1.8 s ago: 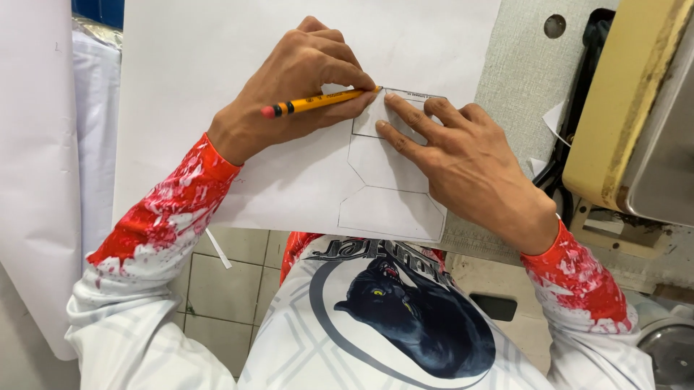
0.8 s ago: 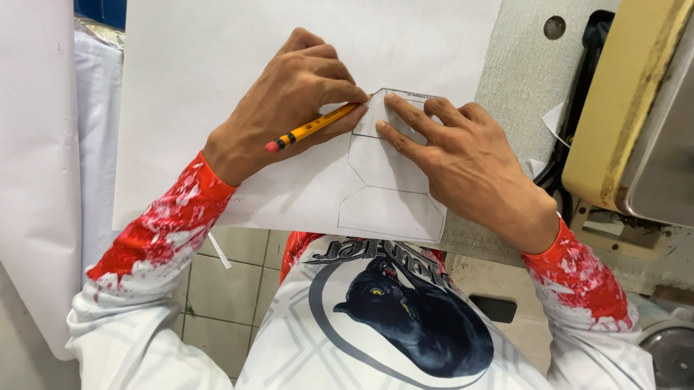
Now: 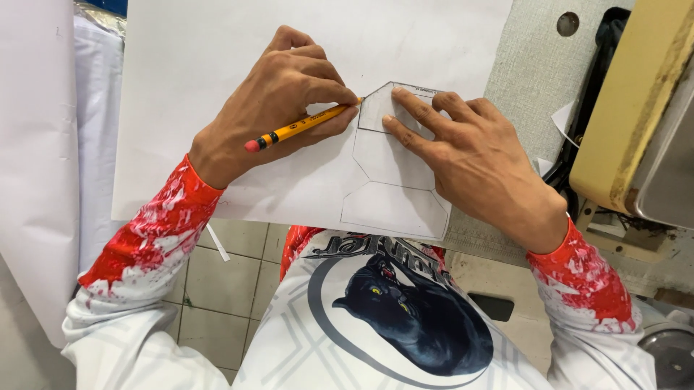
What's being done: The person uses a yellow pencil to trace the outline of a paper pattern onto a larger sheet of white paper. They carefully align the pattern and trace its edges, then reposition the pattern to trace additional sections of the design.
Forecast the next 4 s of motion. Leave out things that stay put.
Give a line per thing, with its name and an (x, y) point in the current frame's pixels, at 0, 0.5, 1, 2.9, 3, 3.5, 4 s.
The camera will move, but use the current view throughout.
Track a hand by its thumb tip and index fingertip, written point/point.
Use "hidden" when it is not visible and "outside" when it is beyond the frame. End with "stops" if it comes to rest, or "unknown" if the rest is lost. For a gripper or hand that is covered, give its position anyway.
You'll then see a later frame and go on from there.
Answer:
yellow pencil: (304, 125) (315, 144) (325, 184) (322, 26) (325, 34) (349, 19) (388, 26)
small paper pattern with angled corners: (409, 112) (408, 112) (407, 111) (433, 82) (458, 74) (444, 93) (432, 73)
left hand: (364, 110)/(357, 111) (365, 104)/(352, 114) (356, 128)/(332, 154) (380, 6)/(347, 21) (386, 15)/(378, 10) outside (425, 66)/outside
right hand: (441, 147)/(390, 121) (440, 147)/(389, 121) (437, 147)/(387, 120) (443, 115)/(419, 73) (442, 96)/(455, 49) (460, 69)/(474, 55) (447, 53)/(475, 36)

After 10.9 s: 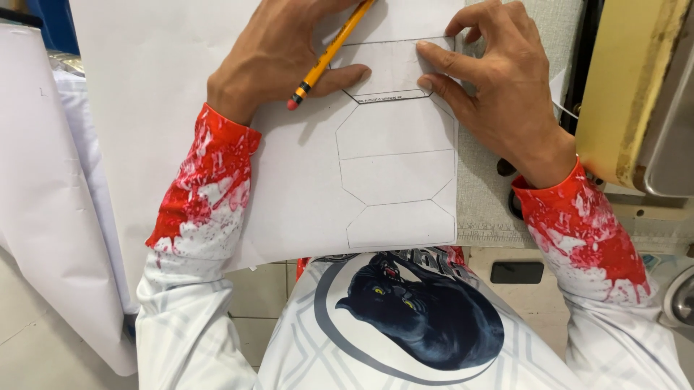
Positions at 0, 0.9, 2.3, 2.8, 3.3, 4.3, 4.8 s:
yellow pencil: hidden (398, 105) (595, 61) (527, 133) (503, 126) (501, 107) (503, 141)
small paper pattern with angled corners: (391, 69) (400, 74) (407, 71) stops
right hand: (416, 67)/(425, 48) (423, 76)/(427, 53) (544, 86)/(483, 104) (501, 110)/(506, 66) (479, 105)/(479, 78) (478, 88)/(475, 62) (479, 117)/(475, 94)

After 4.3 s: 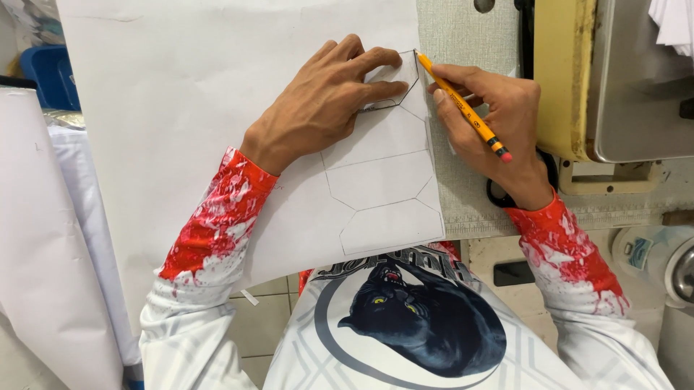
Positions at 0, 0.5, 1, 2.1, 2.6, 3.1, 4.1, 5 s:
yellow pencil: (462, 105) (468, 134) (466, 107) (505, 73) (508, 71) (516, 63) (434, 78) (433, 84)
left hand: (366, 90)/(404, 86) (370, 91)/(405, 85) (370, 91)/(405, 86) (388, 95)/(406, 90) (387, 95)/(407, 89) (387, 96)/(406, 88) (388, 96)/(412, 84) (362, 101)/(375, 95)
right hand: (439, 90)/(433, 69) (444, 116)/(438, 97) (442, 93)/(435, 73) (445, 74)/(440, 81) (447, 69)/(442, 77) (454, 60)/(447, 69) (412, 69)/(408, 63) (402, 67)/(408, 69)

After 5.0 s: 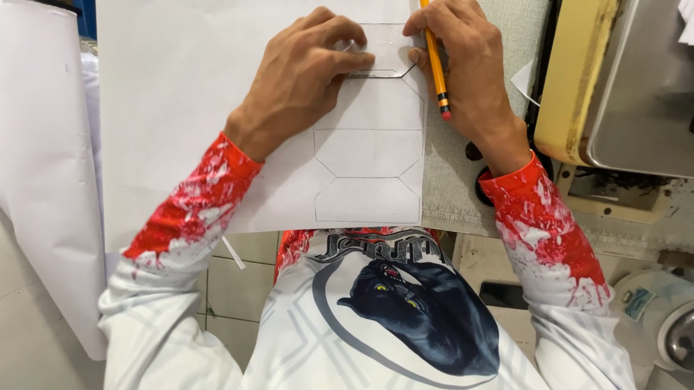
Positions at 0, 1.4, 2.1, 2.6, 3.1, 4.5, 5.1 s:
yellow pencil: (435, 56) outside outside outside outside outside outside
small paper pattern with angled corners: (378, 50) (355, 48) (361, 48) stops
left hand: (361, 63)/(374, 58) (400, 113)/(383, 57) (401, 115)/(388, 56) stops
right hand: (407, 33)/(411, 35) outside outside outside outside outside outside/(494, 8)

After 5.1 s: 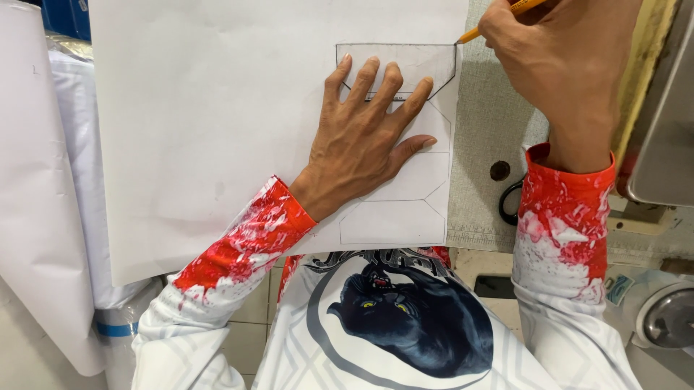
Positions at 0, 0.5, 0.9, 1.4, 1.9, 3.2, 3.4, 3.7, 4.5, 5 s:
yellow pencil: (525, 5) (523, 3) (485, 8) (420, 4) (418, 71) (296, 80) (254, 111) (289, 110) (312, 127) (312, 114)
left hand: (436, 135)/(425, 80) (435, 136)/(425, 79) (434, 137)/(423, 79) (434, 138)/(420, 83) (402, 115)/(406, 93) (317, 52)/(309, 52) (292, 72)/(297, 59) (311, 81)/(321, 61) (329, 96)/(338, 81) (333, 84)/(341, 79)
right hand: (514, 1)/(539, 38) outside/(528, 26) (439, 3)/(461, 5) (377, 5)/(380, 5) (406, 72)/(391, 60) (404, 87)/(356, 90) (396, 90)/(355, 95) (392, 91)/(353, 93) stops

